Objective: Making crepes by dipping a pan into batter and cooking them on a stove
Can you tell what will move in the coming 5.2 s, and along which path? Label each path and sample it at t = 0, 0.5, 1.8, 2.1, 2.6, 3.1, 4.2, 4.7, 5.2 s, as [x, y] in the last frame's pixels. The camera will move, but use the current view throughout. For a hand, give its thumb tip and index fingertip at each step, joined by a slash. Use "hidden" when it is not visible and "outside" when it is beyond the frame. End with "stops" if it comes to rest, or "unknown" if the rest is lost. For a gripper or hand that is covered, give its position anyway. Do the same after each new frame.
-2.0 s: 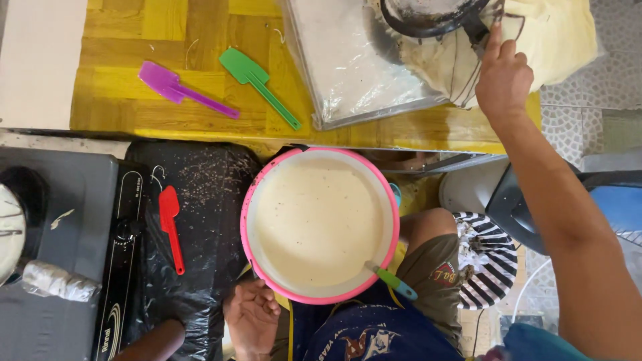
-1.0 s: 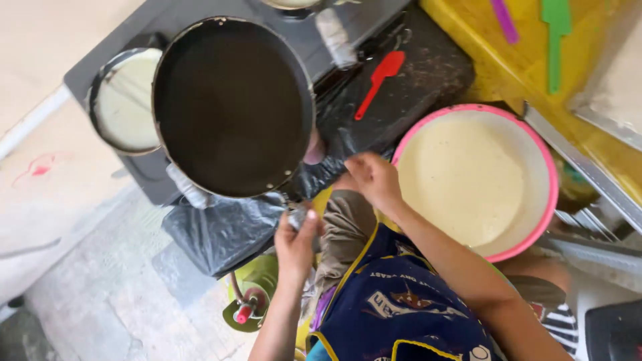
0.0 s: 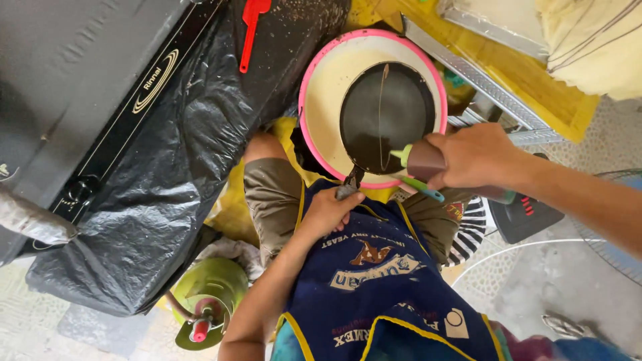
black crepe pan with wrapped handle: [387, 118] [319, 81] [362, 93] [372, 84] [360, 69] [357, 56] [418, 101] [437, 79] [443, 73]
chocolate squeeze bottle with green cap: [446, 168] [437, 68] [192, 92] stops
ladle with green handle: [419, 187] [419, 187] [462, 128] [470, 131] [459, 88] [455, 85] [506, 84] [487, 87] [489, 111]
left hand: [362, 195]/[352, 209] [312, 192]/[302, 210] [325, 161]/[301, 169] [324, 145]/[301, 147] [336, 125]/[331, 149] [353, 150]/[354, 164] [382, 176]/[378, 190] [397, 170]/[389, 179] [395, 161]/[384, 173]
right hand: [426, 189]/[429, 141] [415, 71]/[439, 34] [485, 144]/[486, 143] [520, 160]/[507, 140] [499, 141]/[498, 111] [510, 145]/[503, 116] [525, 160]/[537, 124] [532, 163]/[534, 125] [544, 179]/[542, 147]

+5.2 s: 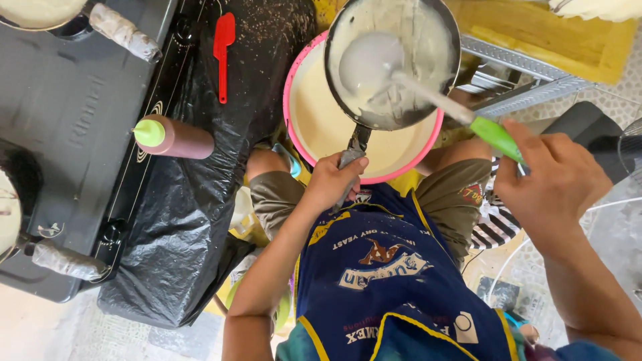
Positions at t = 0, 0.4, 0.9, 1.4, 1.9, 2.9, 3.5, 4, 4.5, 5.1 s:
black crepe pan with wrapped handle: [393, 62] [389, 60] [417, 69] [407, 69] [398, 67] [378, 87] [335, 81] [264, 55] outside outside
black crepe pan with wrapped handle: [8, 213] [8, 213] [8, 213] [8, 213] [8, 213] [8, 213] [8, 213] outside [11, 86] outside
ladle with green handle: [431, 96] [440, 107] [436, 43] [443, 48] [420, 83] [416, 155] [408, 164] [428, 163] stops
left hand: [365, 161]/[358, 173] [362, 159]/[357, 174] [377, 166]/[373, 182] [371, 160]/[365, 177] [365, 155]/[360, 172] [321, 155]/[304, 156] [329, 165]/[321, 175] [208, 178]/[222, 186] [42, 249]/[73, 245] unknown
right hand: [522, 152]/[508, 118] [528, 157]/[521, 130] [511, 111]/[499, 75] [503, 119]/[509, 87] [493, 143]/[488, 114] [448, 176]/[432, 162] [395, 183]/[404, 153] [24, 259]/[46, 259] [144, 154]/[96, 150] [546, 35]/[537, 12]

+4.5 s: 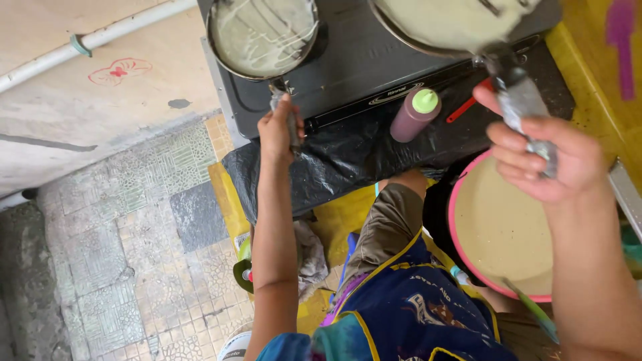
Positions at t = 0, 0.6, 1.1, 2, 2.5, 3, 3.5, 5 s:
black crepe pan with wrapped handle: [264, 30] [314, 55] stops
black crepe pan with wrapped handle: [456, 15] outside outside [386, 74] [400, 120] [560, 223] [518, 165] outside
chocolate squeeze bottle with green cap: [415, 113] [415, 113] [415, 113] [476, 129] [518, 141] [611, 297] outside [448, 108]
right hand: [523, 133]/[477, 97] outside outside [460, 177]/[440, 196] [498, 138]/[540, 112] [578, 297]/[598, 258] [635, 212]/outside outside

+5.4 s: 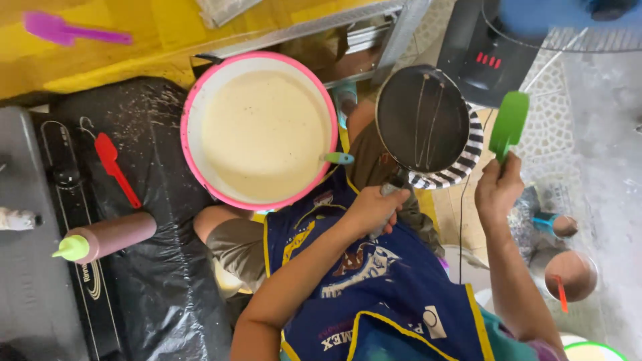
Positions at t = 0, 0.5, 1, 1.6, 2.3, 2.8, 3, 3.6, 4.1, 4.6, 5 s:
black crepe pan with wrapped handle: [422, 120] [269, 107] [183, 189] [195, 181] [184, 160] [182, 161] [172, 138] [230, 155] [252, 129] [207, 146] [214, 158]
ladle with green handle: [337, 158] [337, 158] [337, 158] [295, 135] [247, 134] [205, 124] [223, 137] [274, 127] [265, 99] [300, 89] [316, 143]
green spatula: [509, 126] [396, 133] [145, 37] hidden hidden [151, 42] stops
left hand: [406, 193]/[400, 208] [300, 227]/[303, 228] [249, 245]/[248, 262] [237, 237]/[238, 251] [218, 207]/[222, 220] [237, 215]/[246, 219] [250, 197]/[251, 199] [253, 201]/[256, 212] [284, 210]/[282, 213] [242, 213]/[231, 222] [213, 230]/[215, 240]
right hand: [497, 161]/[500, 154] [391, 128]/[383, 129] [147, 53]/[136, 11] [326, 130]/[327, 131] [320, 131]/[294, 112] [289, 122]/[256, 112] [304, 139]/[277, 126] [336, 144]/[322, 121] [339, 125]/[315, 99] [358, 119]/[348, 89] [341, 149]/[345, 144]

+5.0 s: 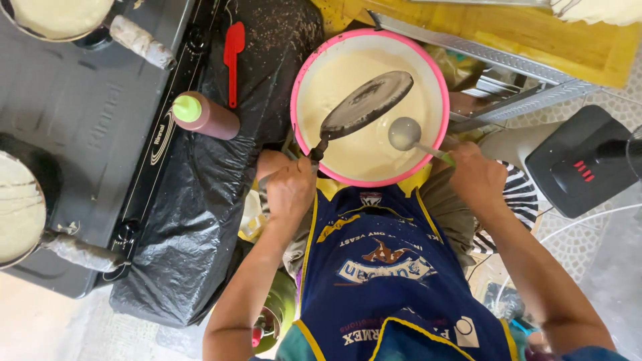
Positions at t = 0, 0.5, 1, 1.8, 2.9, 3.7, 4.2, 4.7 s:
black crepe pan with wrapped handle: [367, 104] [380, 90] [358, 92] [92, 3] [79, 17] stops
black crepe pan with wrapped handle: [58, 15] [58, 15] [58, 15] outside outside [133, 176] [358, 130] [331, 117]
chocolate squeeze bottle with green cap: [206, 116] [206, 116] [206, 116] [206, 116] [206, 116] [219, 97] [405, 116] [422, 121]
ladle with green handle: [423, 146] [419, 167] [434, 173] stops
left hand: [307, 166]/[302, 175] [322, 166]/[308, 174] [338, 163]/[337, 176] [148, 8]/[167, 18] [384, 105]/[379, 93] [216, 244]/[225, 256] [350, 202]/[346, 213] [329, 203]/[329, 212]
right hand: [453, 165]/[453, 162] [432, 180]/[425, 160] [143, 32]/[170, 27] [449, 49]/[427, 43] outside [202, 111]/[211, 67] [390, 146]/[402, 100] [388, 127]/[413, 91]

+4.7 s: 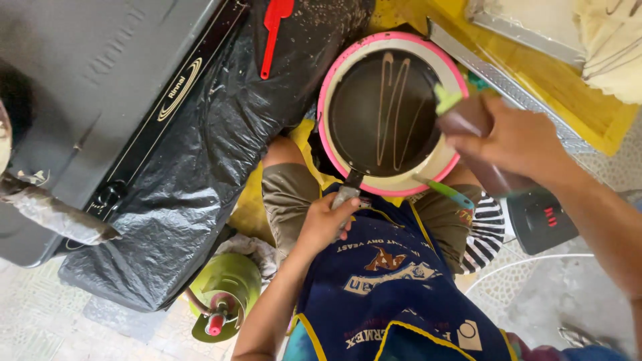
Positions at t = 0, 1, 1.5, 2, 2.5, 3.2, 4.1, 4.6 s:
black crepe pan with wrapped handle: [387, 113] [403, 108] [498, 168] [470, 142] [359, 111] [390, 94] [386, 76] [435, 113]
chocolate squeeze bottle with green cap: [481, 142] [227, 81] stops
ladle with green handle: [443, 191] [443, 191] [443, 191] [443, 191] [426, 180] [487, 150] [466, 105] [469, 121]
left hand: [357, 201]/[352, 210] [361, 221]/[350, 231] [429, 233]/[418, 236] [412, 215]/[398, 221] [338, 195]/[315, 194] [346, 153]/[322, 163] [363, 161]/[367, 170] [398, 153]/[388, 170]
right hand: [449, 140]/[475, 110] [583, 97]/[583, 96] [566, 211]/[537, 200] [511, 228]/[512, 237] [442, 194]/[441, 180] [548, 184]/[545, 164] [521, 166]/[521, 144] [503, 179]/[513, 159]

